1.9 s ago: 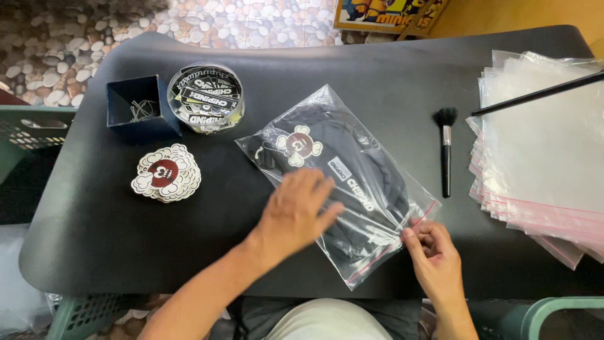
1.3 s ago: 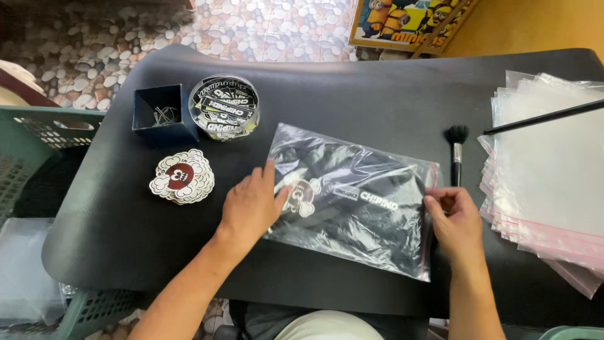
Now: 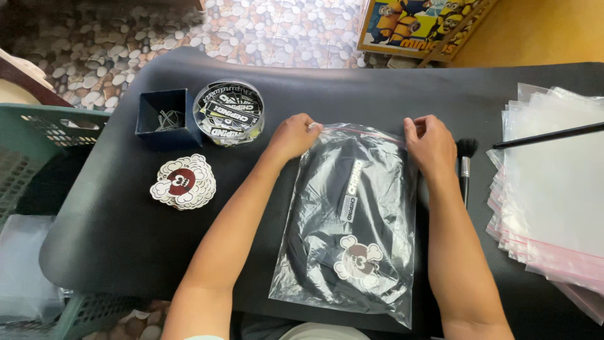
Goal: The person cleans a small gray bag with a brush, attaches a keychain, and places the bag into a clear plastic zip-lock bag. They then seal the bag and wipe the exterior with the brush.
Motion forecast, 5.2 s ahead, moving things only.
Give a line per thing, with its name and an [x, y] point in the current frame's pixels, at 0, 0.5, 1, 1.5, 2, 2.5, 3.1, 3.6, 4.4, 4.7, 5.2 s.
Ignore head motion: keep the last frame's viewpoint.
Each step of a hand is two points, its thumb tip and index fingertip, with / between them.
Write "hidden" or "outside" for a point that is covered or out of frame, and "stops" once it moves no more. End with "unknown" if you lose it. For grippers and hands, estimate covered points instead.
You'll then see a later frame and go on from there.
left hand: [319, 127]/[313, 128] [325, 121]/[318, 125] [347, 117]/[332, 131] [343, 124]/[340, 129] [329, 132]/[320, 135] [366, 133]/[354, 136] [358, 133]/[355, 134] [360, 130]/[359, 133] [361, 130]/[360, 131] [360, 131]/[356, 131] [389, 130]/[386, 134]
right hand: [406, 122]/[416, 126] [406, 134]/[407, 139] [408, 130]/[406, 131] [416, 115]/[404, 125] [394, 138]/[394, 133] [388, 135]/[391, 127] [395, 132]/[396, 135] [398, 132]/[400, 137] [402, 127]/[403, 130] [396, 128]/[397, 132] [398, 130]/[400, 132]

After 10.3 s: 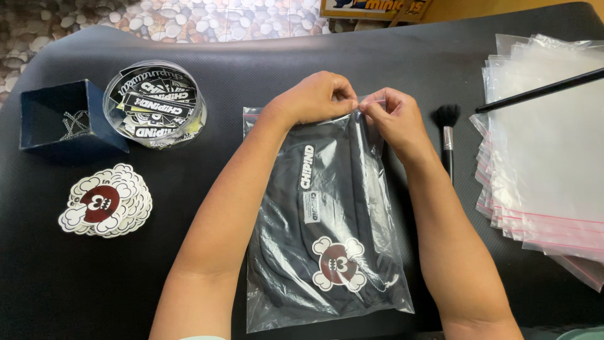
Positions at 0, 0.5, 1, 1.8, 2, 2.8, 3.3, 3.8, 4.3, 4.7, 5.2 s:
left hand: [355, 107]/[353, 107] [353, 108]/[349, 109] [355, 107]/[351, 108] [352, 106]/[348, 106] [352, 105]/[347, 105] [276, 113]/[266, 118] [246, 111]/[254, 101] [248, 106]/[252, 94] [264, 101]/[260, 107] [270, 103]/[267, 109] [267, 98]/[265, 106]
right hand: [361, 106]/[360, 103] [361, 103]/[359, 101] [364, 103]/[363, 105] [368, 101]/[368, 102] [369, 102]/[369, 103] [376, 102]/[374, 107] [377, 106]/[377, 111] stops

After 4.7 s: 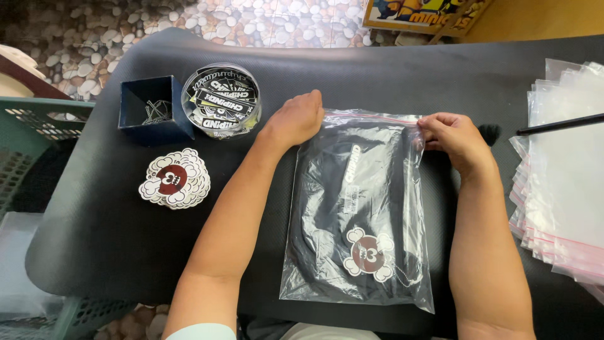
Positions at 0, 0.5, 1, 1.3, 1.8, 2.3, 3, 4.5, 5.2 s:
left hand: [319, 108]/[315, 113] [317, 104]/[314, 110] [316, 105]/[314, 111] [315, 107]/[312, 111] [317, 110]/[314, 109] [309, 108]/[317, 106] [304, 103]/[305, 88] [303, 99]/[301, 107] [311, 101]/[307, 109]

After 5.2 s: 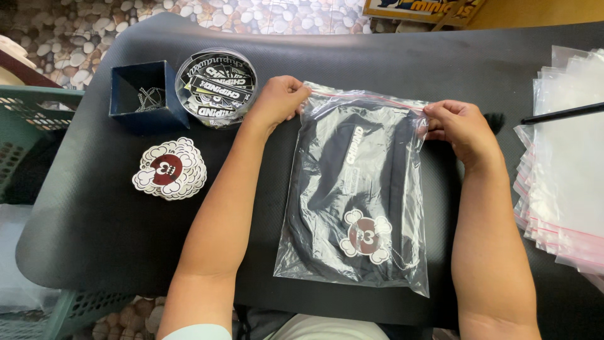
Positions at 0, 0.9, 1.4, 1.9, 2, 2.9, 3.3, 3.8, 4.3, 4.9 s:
left hand: [309, 88]/[305, 97] [310, 86]/[308, 93] [312, 90]/[306, 99] [307, 88]/[306, 95] [312, 85]/[310, 89] [314, 89]/[314, 92] [322, 91]/[321, 92] [321, 92]/[319, 96] [315, 91]/[315, 95] [303, 93]/[304, 92]
right hand: [426, 108]/[424, 114] [425, 108]/[424, 115] [426, 108]/[425, 115] [426, 108]/[424, 116] [425, 108]/[423, 115] [424, 108]/[423, 115] [424, 108]/[424, 116] [424, 108]/[423, 116] [424, 105]/[420, 111] [411, 102]/[408, 106]

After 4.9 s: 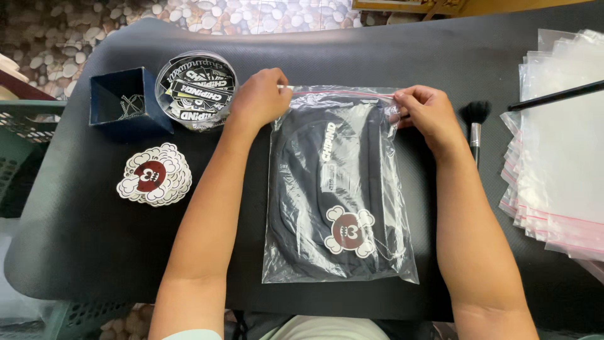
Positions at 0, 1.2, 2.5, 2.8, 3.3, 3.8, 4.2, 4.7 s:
left hand: [285, 91]/[287, 90] [302, 91]/[305, 98] [308, 96]/[305, 95] [305, 92]/[305, 95] [307, 91]/[304, 99] [313, 96]/[313, 92] [312, 93]/[312, 96] [299, 95]/[302, 99]

